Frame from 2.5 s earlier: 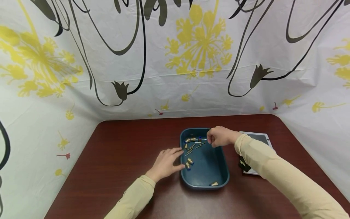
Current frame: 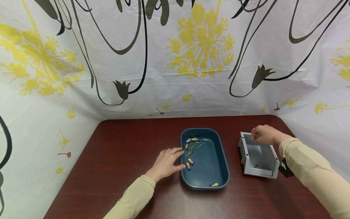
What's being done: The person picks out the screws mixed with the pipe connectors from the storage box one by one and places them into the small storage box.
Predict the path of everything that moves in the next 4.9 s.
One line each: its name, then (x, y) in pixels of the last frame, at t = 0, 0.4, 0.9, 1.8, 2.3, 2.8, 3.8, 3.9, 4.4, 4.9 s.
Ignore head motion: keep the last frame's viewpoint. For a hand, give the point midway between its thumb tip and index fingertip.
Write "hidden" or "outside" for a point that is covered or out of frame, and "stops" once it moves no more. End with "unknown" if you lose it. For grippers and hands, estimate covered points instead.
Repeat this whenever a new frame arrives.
right hand: (257, 141) (250, 137) (228, 134) (198, 143) (199, 146) (200, 149) (201, 153) (201, 153) (201, 148) (203, 145)

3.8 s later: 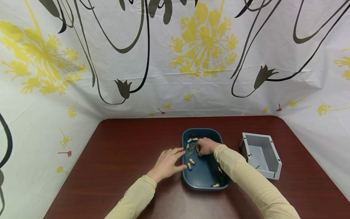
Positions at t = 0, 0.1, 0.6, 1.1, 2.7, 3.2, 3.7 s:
thin metal screw: (197, 150) (197, 150) (196, 146) (197, 145) (243, 136) (253, 137) hidden
right hand: (202, 153) (202, 153) (203, 149) (204, 145) (246, 138) (257, 139) (258, 139)

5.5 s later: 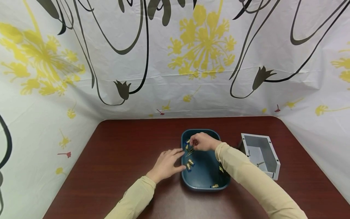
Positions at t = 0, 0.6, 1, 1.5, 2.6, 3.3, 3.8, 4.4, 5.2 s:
thin metal screw: hidden hidden hidden (189, 153) (193, 147) (203, 142) (217, 139) (233, 138) hidden
right hand: (196, 147) (193, 153) (194, 155) (194, 158) (196, 147) (207, 141) (220, 140) (237, 139) (255, 141)

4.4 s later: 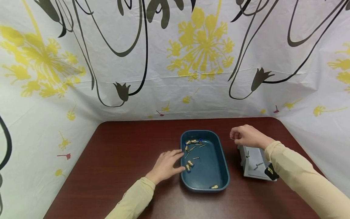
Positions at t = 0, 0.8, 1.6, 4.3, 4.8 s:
thin metal screw: (232, 139) hidden (257, 157) stops
right hand: (236, 140) (254, 142) (243, 140) (197, 159) (197, 159)

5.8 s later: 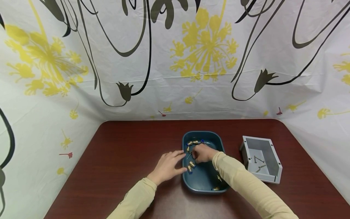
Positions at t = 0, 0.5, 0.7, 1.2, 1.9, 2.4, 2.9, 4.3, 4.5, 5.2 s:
thin metal screw: (195, 159) (194, 150) (197, 145) (209, 141) (230, 136) (243, 134) (253, 136) (258, 152) stops
right hand: (199, 160) (199, 150) (202, 146) (213, 141) (233, 136) (247, 135) (257, 137) (245, 135) (235, 134) (203, 142)

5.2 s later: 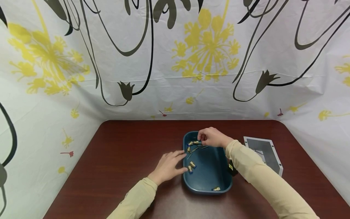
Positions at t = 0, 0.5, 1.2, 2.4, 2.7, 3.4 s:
thin metal screw: (190, 156) (190, 156) (190, 155) (193, 154) (194, 149) (202, 143)
right hand: (203, 142) (195, 150) (192, 156) (197, 155) (198, 149) (207, 145)

